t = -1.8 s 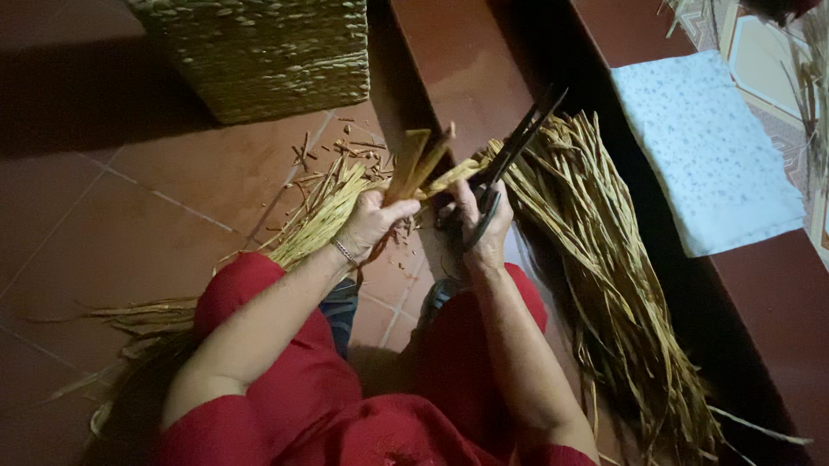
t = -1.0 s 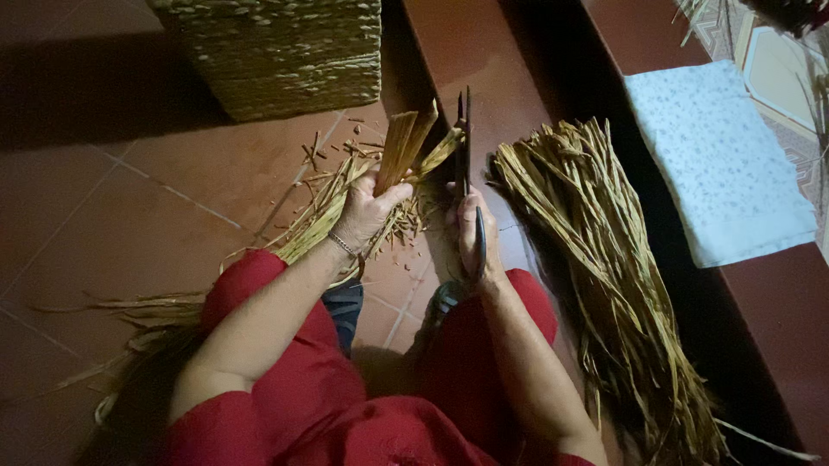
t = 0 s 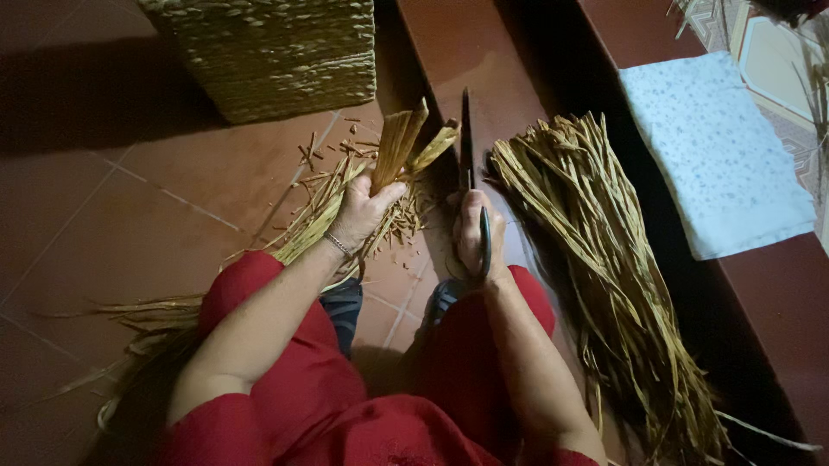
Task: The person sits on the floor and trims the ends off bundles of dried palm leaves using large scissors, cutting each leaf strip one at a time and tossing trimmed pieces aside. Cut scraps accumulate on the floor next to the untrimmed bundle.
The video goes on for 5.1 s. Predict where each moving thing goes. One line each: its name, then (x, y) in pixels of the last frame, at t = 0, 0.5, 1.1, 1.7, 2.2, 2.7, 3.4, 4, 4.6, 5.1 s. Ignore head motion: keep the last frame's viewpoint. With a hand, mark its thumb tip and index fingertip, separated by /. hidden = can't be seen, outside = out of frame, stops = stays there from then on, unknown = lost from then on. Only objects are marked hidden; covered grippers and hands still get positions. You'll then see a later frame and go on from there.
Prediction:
large black scissors: (469, 181) (502, 178) (500, 181) (478, 187) (505, 187) (499, 202) (609, 251) (635, 258) (531, 225) (523, 228)
small bunch of dried leaf strips: (398, 155) (433, 182) (435, 189) (428, 193) (452, 205) (417, 219) (452, 243) (459, 254) (377, 202) (339, 201)
left hand: (400, 188)/(400, 183) (423, 204)/(429, 202) (426, 212)/(435, 202) (418, 214)/(420, 216) (422, 218)/(421, 194) (362, 189)/(391, 196) (332, 207)/(335, 212) (368, 148)/(385, 155) (303, 76)/(303, 85) (224, 73)/(223, 79)
right hand: (475, 193)/(455, 205) (460, 192)/(482, 170) (455, 194)/(479, 173) (437, 204)/(458, 178) (466, 195)/(490, 178) (456, 213)/(475, 195) (566, 246)/(580, 237) (589, 253)/(600, 249) (496, 251)/(508, 229) (490, 256)/(498, 238)

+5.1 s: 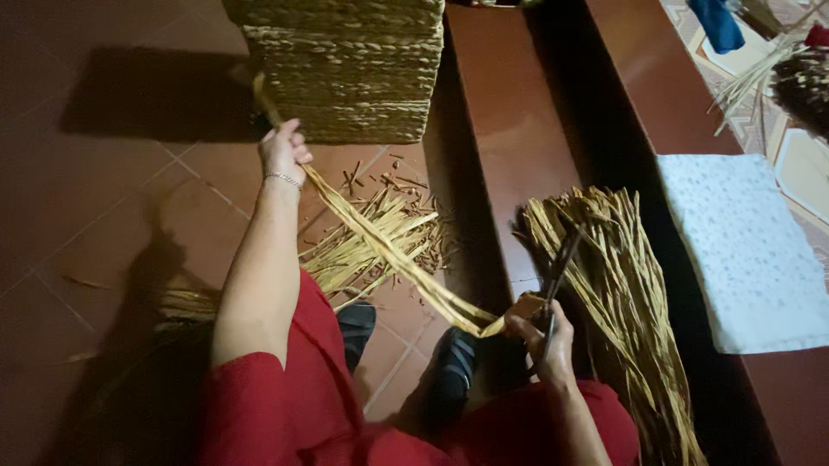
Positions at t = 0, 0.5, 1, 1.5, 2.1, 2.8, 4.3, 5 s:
large black scissors: (549, 295) (491, 287) (484, 273) (486, 270) (503, 269) (516, 268) (767, 419) outside
small bunch of dried leaf strips: (376, 239) (372, 223) (403, 228) (402, 230) (409, 239) (412, 244) (577, 330) (652, 404)
left hand: (297, 111)/(295, 115) (402, 158)/(418, 160) (425, 202)/(432, 207) (426, 202)/(431, 209) (435, 224)/(441, 225) (429, 237)/(434, 241) (426, 291)/(437, 286) (609, 256)/(613, 266)
right hand: (512, 317)/(523, 300) (475, 300)/(494, 276) (489, 281)/(472, 266) (488, 284)/(477, 261) (503, 285)/(493, 280) (527, 284)/(494, 275) (713, 370)/(725, 361) outside

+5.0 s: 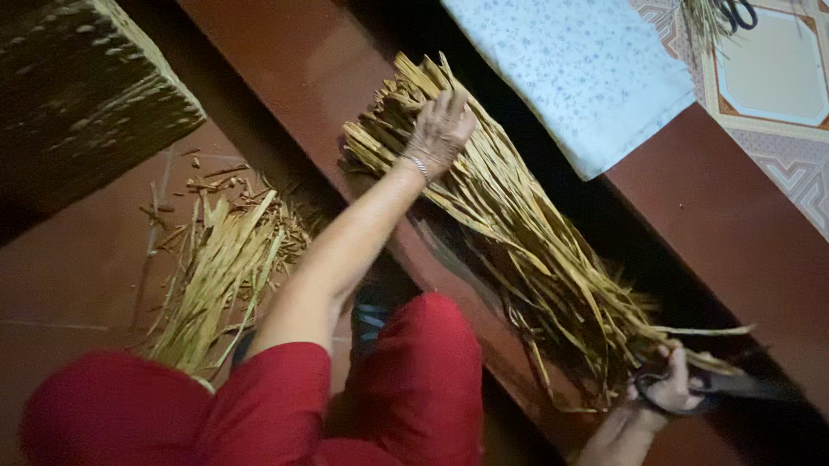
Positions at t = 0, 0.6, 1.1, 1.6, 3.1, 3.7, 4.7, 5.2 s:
large black scissors: (706, 386) (684, 383) (639, 323) (577, 242) (352, 199) (335, 201) (277, 181) (223, 186)
small bunch of dried leaf strips: hidden hidden hidden hidden (225, 239) (206, 262) (249, 193) (191, 196)
left hand: (450, 120)/(458, 128) (458, 155)/(465, 138) (356, 157)/(363, 150) (195, 255)/(197, 256) (226, 245)/(212, 236) (222, 254)/(210, 254) (262, 233)/(265, 220) (195, 203)/(213, 181)
right hand: (680, 355)/(694, 353) (658, 353)/(658, 350) (690, 329)/(691, 324) (599, 192)/(568, 183) (354, 214)/(334, 205) (338, 216)/(318, 207) (244, 213)/(256, 192) (206, 249)/(215, 224)

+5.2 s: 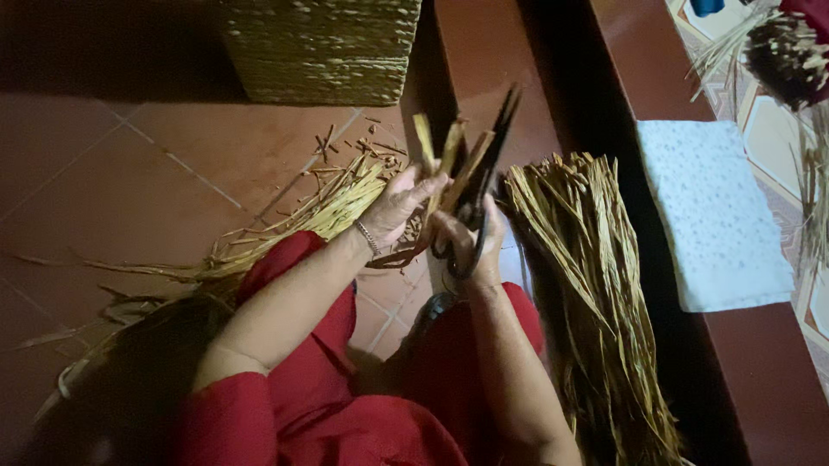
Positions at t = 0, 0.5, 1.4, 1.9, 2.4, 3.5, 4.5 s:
large black scissors: (481, 184) (464, 190) (458, 207) stops
small bunch of dried leaf strips: (440, 175) (439, 172) (423, 156) (426, 162) (426, 163) (429, 178) (428, 186)
left hand: (437, 180)/(444, 171) (444, 182)/(440, 185) (432, 169)/(426, 173) (435, 175)/(426, 180) (427, 169)/(426, 172) (429, 170)/(436, 185) (435, 182)/(427, 200)
right hand: (440, 216)/(451, 203) (422, 221)/(437, 207) (469, 215)/(439, 201) (466, 219)/(445, 231) (473, 210)/(445, 226) (476, 211)/(446, 222) (468, 216)/(452, 228)

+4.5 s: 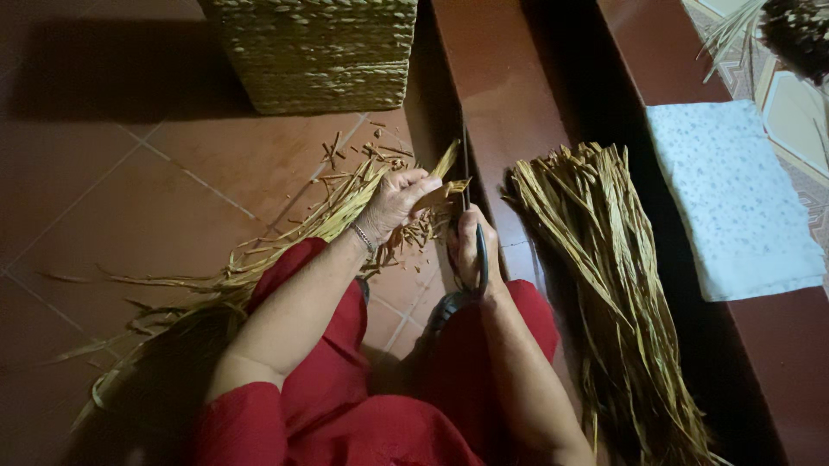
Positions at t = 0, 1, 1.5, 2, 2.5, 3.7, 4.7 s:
large black scissors: (468, 205) (475, 201) (509, 192) (525, 202) (529, 202) (550, 205) (571, 238)
small bunch of dried leaf strips: (430, 184) (432, 193) (444, 196) (454, 207) (458, 213) (429, 200) (405, 223)
left hand: (437, 180)/(430, 198) (437, 187)/(435, 204) (449, 187)/(444, 191) (452, 200)/(457, 195) (456, 212)/(465, 199) (392, 172)/(419, 183) (332, 132)/(345, 127)
right hand: (472, 212)/(456, 225) (487, 209)/(458, 225) (457, 211)/(480, 182) (480, 210)/(510, 184) (485, 208)/(514, 188) (505, 210)/(531, 188) (538, 254)/(546, 240)

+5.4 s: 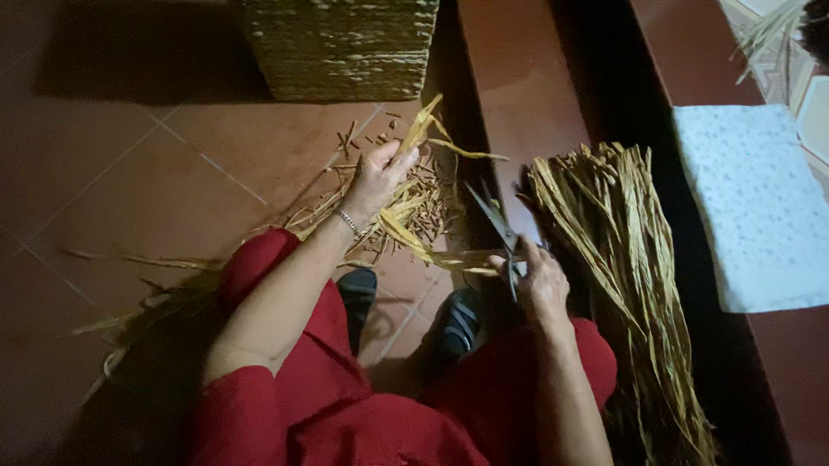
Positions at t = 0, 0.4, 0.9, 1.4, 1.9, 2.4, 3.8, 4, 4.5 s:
large black scissors: (509, 243) (475, 243) (502, 226) (523, 216) (526, 220) (687, 207) hidden outside outside
small bunch of dried leaf strips: (389, 194) (388, 179) (407, 182) (468, 216) (470, 224) (379, 178) (409, 181) (413, 185) (412, 197)
single dried leaf strip: hidden hidden hidden hidden hidden (508, 220) (732, 161) (750, 180) (713, 354)
left hand: (413, 151)/(409, 168) (410, 151)/(409, 167) (430, 175)/(424, 190) (464, 226)/(470, 204) (463, 236)/(469, 218) (380, 157)/(390, 159) (407, 176)/(418, 182) (412, 187)/(421, 193) (416, 189)/(421, 198)
right hand: (496, 259)/(521, 237) (479, 254)/(473, 236) (498, 237)/(491, 231) (487, 221)/(504, 204) (488, 224)/(507, 207) (643, 201)/(670, 191) outside outside outside

